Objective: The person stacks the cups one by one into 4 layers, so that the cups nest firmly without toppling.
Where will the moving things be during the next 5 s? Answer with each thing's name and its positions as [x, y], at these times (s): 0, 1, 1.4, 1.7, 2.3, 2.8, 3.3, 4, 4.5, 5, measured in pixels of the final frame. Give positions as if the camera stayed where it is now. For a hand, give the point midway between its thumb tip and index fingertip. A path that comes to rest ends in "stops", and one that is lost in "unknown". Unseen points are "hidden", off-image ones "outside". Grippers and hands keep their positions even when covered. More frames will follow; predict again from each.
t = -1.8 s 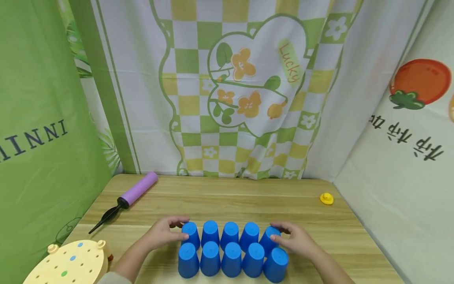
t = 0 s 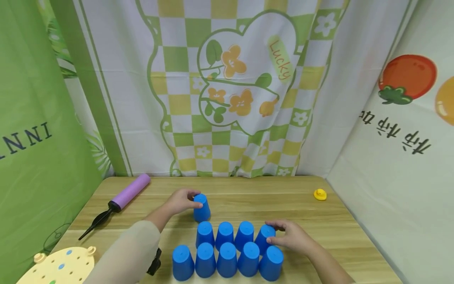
blue plastic cup: [265, 237] [267, 221] [262, 211] [254, 204] [235, 203] [225, 207] stops
blue plastic cup: [182, 263] [182, 263] [182, 263] [182, 263] [182, 263] [183, 263] [181, 262] [175, 237] [179, 219] [183, 214]
left hand: [205, 198] [210, 198] [200, 197] [192, 211] [187, 239] [188, 248] [185, 248] [178, 224] [183, 207] [187, 202]
right hand: [267, 230] [271, 211] [266, 201] [258, 195] [237, 195] [228, 198] [226, 201] [227, 198] [238, 197] [251, 204]

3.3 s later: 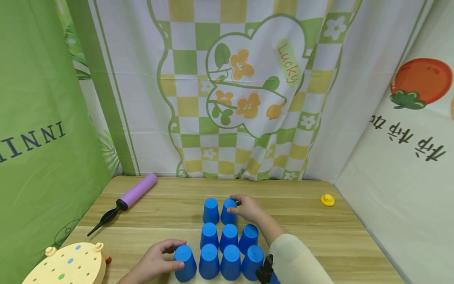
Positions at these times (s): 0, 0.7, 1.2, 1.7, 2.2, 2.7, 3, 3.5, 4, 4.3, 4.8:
blue plastic cup: [185, 263] [180, 237] [185, 219] [188, 214] [192, 212] [194, 213] [196, 213] stops
blue plastic cup: [275, 278] [275, 278] [275, 278] [275, 278] [275, 278] [275, 278] [276, 266] [277, 267] [278, 249] [277, 234] [267, 214]
left hand: [190, 248] [183, 224] [189, 208] [192, 203] [196, 202] [198, 203] [200, 203] [201, 202] [200, 202] [198, 203] [210, 215]
right hand: [231, 203] [232, 201] [244, 199] [257, 207] [270, 221] [277, 242] [276, 253] [279, 257] [281, 239] [281, 224] [271, 206]

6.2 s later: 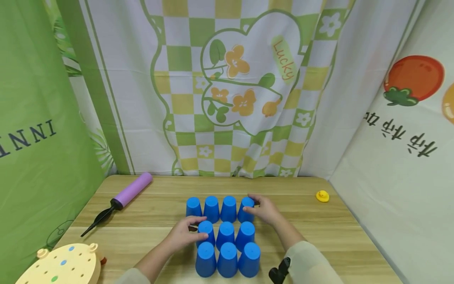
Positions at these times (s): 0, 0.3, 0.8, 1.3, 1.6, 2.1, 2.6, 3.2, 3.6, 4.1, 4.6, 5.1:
blue plastic cup: [206, 233] [204, 232] [199, 217] [200, 202] [202, 195] [204, 193] stops
blue plastic cup: [245, 234] [245, 234] [245, 234] [245, 234] [245, 234] [246, 234] [246, 234] [246, 234] [247, 232] [250, 216] [245, 203] [237, 195]
left hand: [211, 224] [209, 222] [204, 205] [203, 190] [205, 183] [209, 181] [210, 180] [211, 181] [209, 181] [207, 193] [225, 214] [234, 224]
right hand: [249, 200] [249, 200] [253, 198] [258, 205] [256, 213] [253, 223] [251, 225] [249, 227] [251, 223] [255, 207] [250, 194] [241, 185]

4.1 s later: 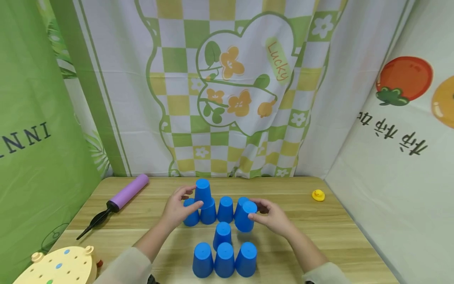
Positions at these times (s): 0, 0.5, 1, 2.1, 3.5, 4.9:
blue plastic cup: [246, 216] [241, 203] [234, 195] [223, 194] stops
left hand: [204, 193] [221, 214] [230, 224] [230, 227] [230, 226] [228, 224]
right hand: [252, 206] [246, 194] [237, 185] [225, 185] [230, 182] [250, 247]

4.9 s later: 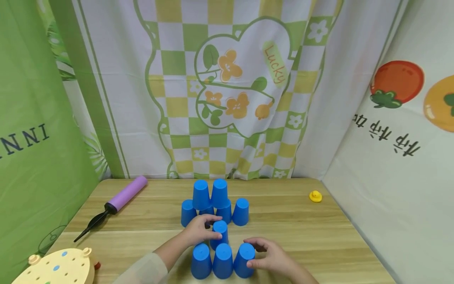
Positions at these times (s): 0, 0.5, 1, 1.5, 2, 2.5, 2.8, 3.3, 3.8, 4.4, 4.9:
blue plastic cup: [220, 233] [219, 233] [220, 233] [219, 233] [219, 233] [220, 233] [220, 233] [220, 233] [219, 233] [220, 233] [216, 222]
blue plastic cup: [245, 260] [248, 238] [245, 206] [240, 196] [239, 194] stops
left hand: [226, 224] [226, 225] [226, 224] [226, 225] [226, 225] [226, 225] [226, 224] [226, 225] [226, 225] [226, 224] [220, 210]
right hand: [248, 248] [251, 227] [250, 195] [245, 186] [242, 185] [241, 185] [241, 185] [241, 185] [241, 185] [240, 185] [245, 186]

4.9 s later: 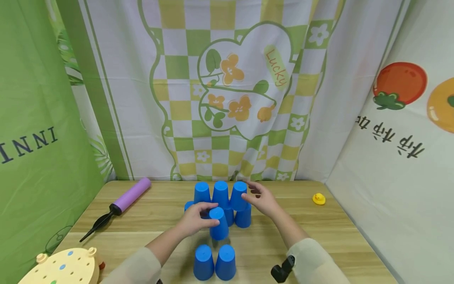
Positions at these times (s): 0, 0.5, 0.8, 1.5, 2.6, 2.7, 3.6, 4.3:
blue plastic cup: [219, 223] [211, 194] [207, 180] [208, 176] stops
blue plastic cup: [226, 262] [226, 262] [226, 262] [226, 262] [225, 262] [226, 262] [237, 214] [235, 180]
left hand: [222, 211] [212, 183] [208, 170] [212, 164] [205, 171] [203, 175] [204, 234] [207, 249]
right hand: [248, 188] [257, 199] [257, 212] [236, 243] [229, 251] [229, 251] [241, 205] [239, 172]

